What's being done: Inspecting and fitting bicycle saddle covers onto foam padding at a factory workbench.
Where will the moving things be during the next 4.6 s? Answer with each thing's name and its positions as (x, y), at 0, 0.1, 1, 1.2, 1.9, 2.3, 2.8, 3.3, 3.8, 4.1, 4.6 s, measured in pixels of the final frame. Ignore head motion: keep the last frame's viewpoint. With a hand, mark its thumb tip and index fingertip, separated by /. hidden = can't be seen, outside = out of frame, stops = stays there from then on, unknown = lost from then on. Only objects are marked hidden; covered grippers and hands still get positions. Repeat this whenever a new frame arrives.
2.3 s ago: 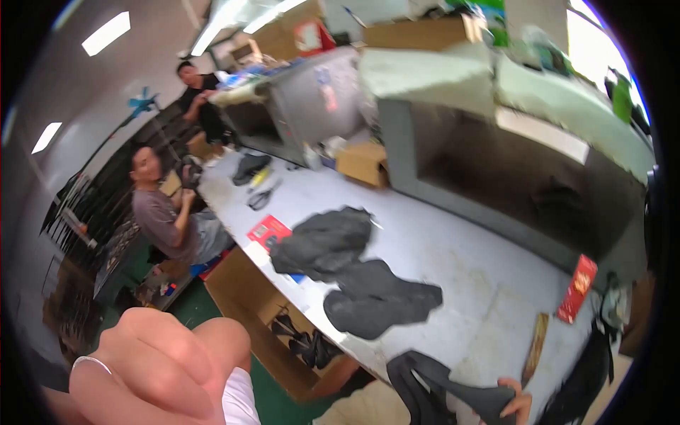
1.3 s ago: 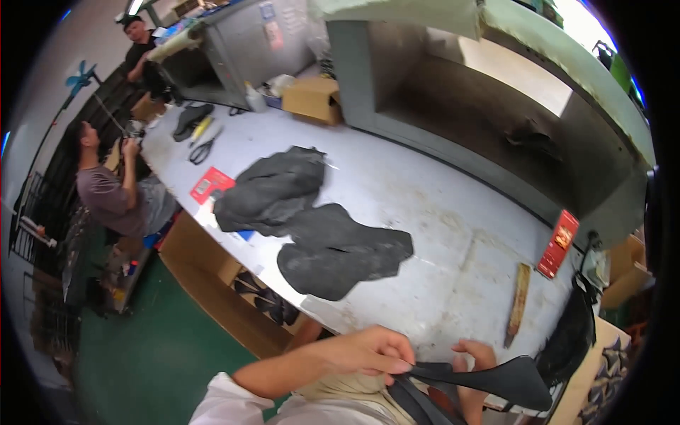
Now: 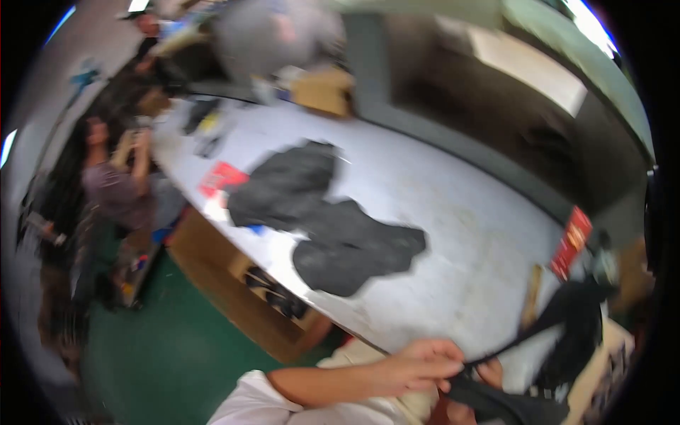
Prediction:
black saddle padding with cover: (515, 372) (518, 368) (518, 399) (512, 399) (506, 388) (485, 383) (488, 373) (465, 376) (469, 375) (474, 372) (464, 387)
left hand: (455, 365)/(459, 365) (445, 365)/(451, 363) (445, 388)/(452, 381) (442, 391)/(441, 387) (429, 392)/(456, 374) (407, 385)/(430, 370) (412, 398)/(439, 375) (447, 358)/(446, 307) (450, 353)/(450, 316) (450, 362)/(448, 318) (440, 373)/(457, 328)
right hand: (460, 398)/(482, 374) (455, 399)/(472, 371) (446, 401)/(459, 393) (442, 401)/(461, 394) (445, 400)/(447, 389) (460, 378)/(452, 371) (450, 382)/(458, 370) (444, 388)/(449, 369) (454, 377)/(462, 356) (446, 377)/(456, 361) (483, 382)/(469, 377)

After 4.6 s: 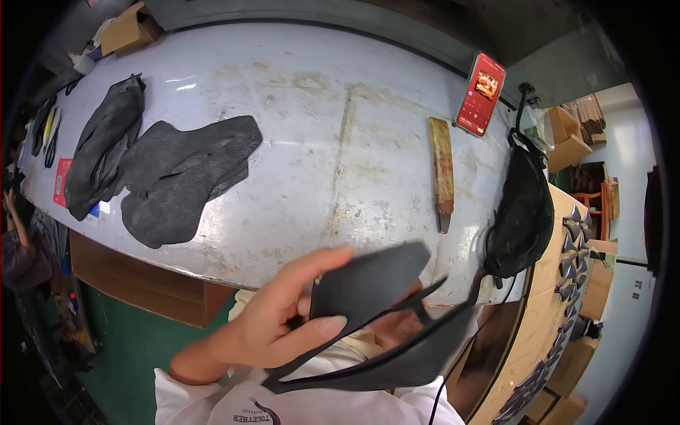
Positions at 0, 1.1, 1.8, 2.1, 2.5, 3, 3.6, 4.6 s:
black saddle padding with cover: (377, 324) (321, 344) (328, 352) (347, 340) (361, 309) (351, 280) (405, 264) (371, 314)
left hand: (328, 316)/(326, 243) (321, 342)/(349, 268) (329, 350)/(339, 319) (333, 346)/(350, 298) (327, 328)/(314, 240) (347, 337)/(305, 216) (266, 316)/(291, 303) (324, 354)/(342, 276)
right hand: (406, 305)/(383, 300) (339, 337)/(342, 340) (343, 362)/(352, 343) (337, 345)/(372, 296) (366, 302)/(395, 250) (395, 311)/(376, 288) (435, 265)/(412, 259) (385, 311)/(360, 307)

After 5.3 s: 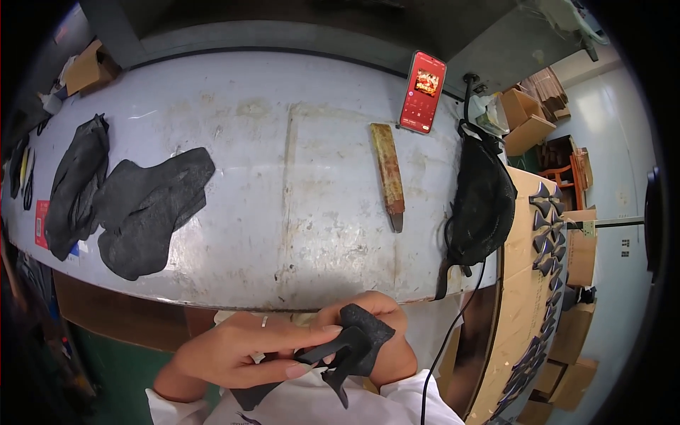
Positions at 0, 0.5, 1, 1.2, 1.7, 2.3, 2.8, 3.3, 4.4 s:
black saddle padding with cover: (340, 351) (321, 359) (337, 357) (339, 349) (341, 338) (340, 336) (364, 334) (341, 323) (329, 287)
left hand: (303, 371)/(333, 325) (301, 372)/(330, 335) (317, 371)/(345, 337) (312, 362)/(334, 319) (301, 353)/(317, 312) (305, 356)/(320, 322) (296, 371)/(318, 331) (297, 343)/(306, 304) (291, 335)/(272, 263)
right hand: (361, 310)/(343, 341) (341, 340)/(340, 322) (333, 347)/(339, 333) (346, 336)/(350, 319) (313, 357)/(315, 333) (327, 338)/(317, 326) (352, 361)/(321, 330) (316, 364)/(285, 335) (317, 360)/(292, 316)

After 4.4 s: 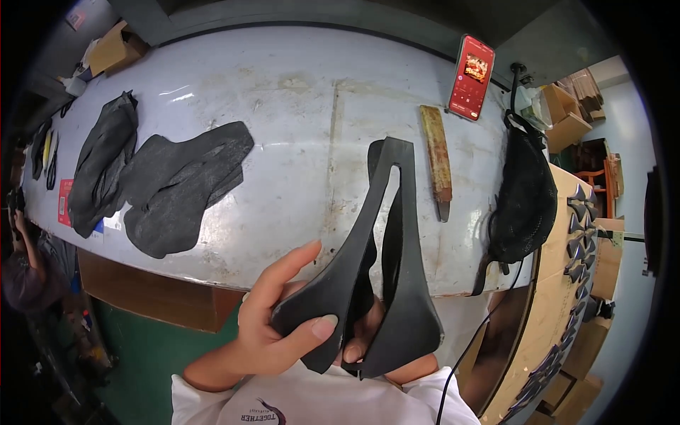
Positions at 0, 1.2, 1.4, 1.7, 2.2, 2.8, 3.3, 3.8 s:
black saddle padding with cover: (372, 276) (330, 234) (317, 224) (305, 216) (293, 213) (332, 221) (198, 257) (254, 276)
left hand: (328, 326)/(312, 247) (301, 278)/(237, 210) (296, 288)/(214, 220) (290, 295)/(203, 226) (276, 262)/(235, 202) (301, 294)/(238, 218) (217, 268)/(247, 198) (287, 268)/(296, 242)
right hand: (351, 352)/(327, 303) (354, 320)/(352, 350) (348, 325)/(350, 354) (344, 323)/(339, 349) (310, 406)/(321, 317) (348, 295)/(369, 278) (348, 337)/(348, 301) (334, 288)/(325, 284)

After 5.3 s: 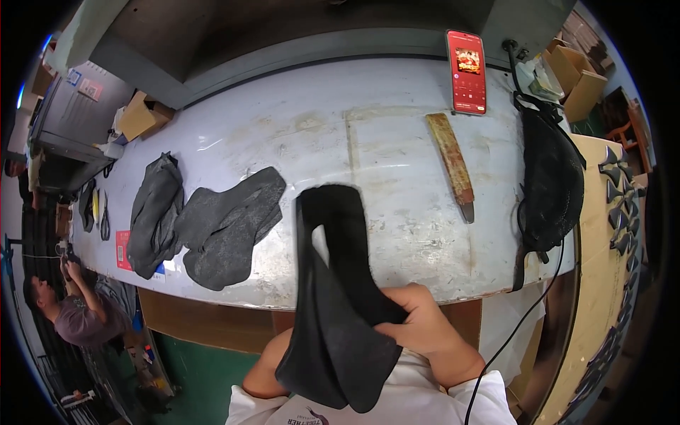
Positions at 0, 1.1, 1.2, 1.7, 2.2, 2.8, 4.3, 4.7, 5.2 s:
black saddle padding with cover: (340, 308) (356, 335) (340, 321) (225, 313) (292, 326) (371, 307) (342, 351) (317, 320) (329, 322)
left hand: (253, 258)/(266, 245) (203, 328)/(202, 307) (222, 308)/(222, 284) (227, 288)/(263, 243) (269, 266)/(332, 243) (365, 287)/(352, 258) (331, 297)/(343, 292) (321, 293)/(334, 280) (298, 287)/(335, 270)
right hand: (369, 319)/(370, 319) (377, 347)/(363, 341) (365, 341)/(363, 343) (361, 323)/(353, 339) (406, 298)/(357, 302) (395, 276)/(398, 276) (346, 284)/(349, 295) (367, 328)/(364, 334) (372, 321)/(358, 337)

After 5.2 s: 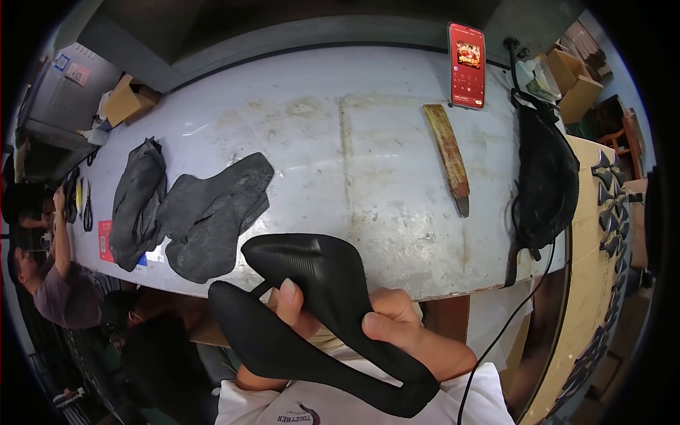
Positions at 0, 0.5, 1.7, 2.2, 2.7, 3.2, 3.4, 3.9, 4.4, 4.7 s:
black saddle padding with cover: (319, 319) (297, 231) (303, 325) (356, 327) (357, 331) (368, 338) (374, 334) (401, 333) outside outside
left hand: (285, 282)/(324, 262) (335, 301)/(338, 256) (339, 312)/(334, 269) (342, 291)/(341, 310) (356, 295)/(350, 287) (353, 274)/(359, 275) (361, 273)/(365, 275) (373, 273)/(376, 268) (247, 12)/outside (328, 11)/outside
right hand: (365, 318)/(350, 333) (380, 276)/(375, 264) (399, 280)/(409, 233) (367, 287)/(379, 252) (367, 291)/(378, 259) (371, 286)/(376, 298) (384, 275)/(379, 297) (409, 266)/(400, 276) (445, 262)/(429, 264) (428, 276)/(424, 274)

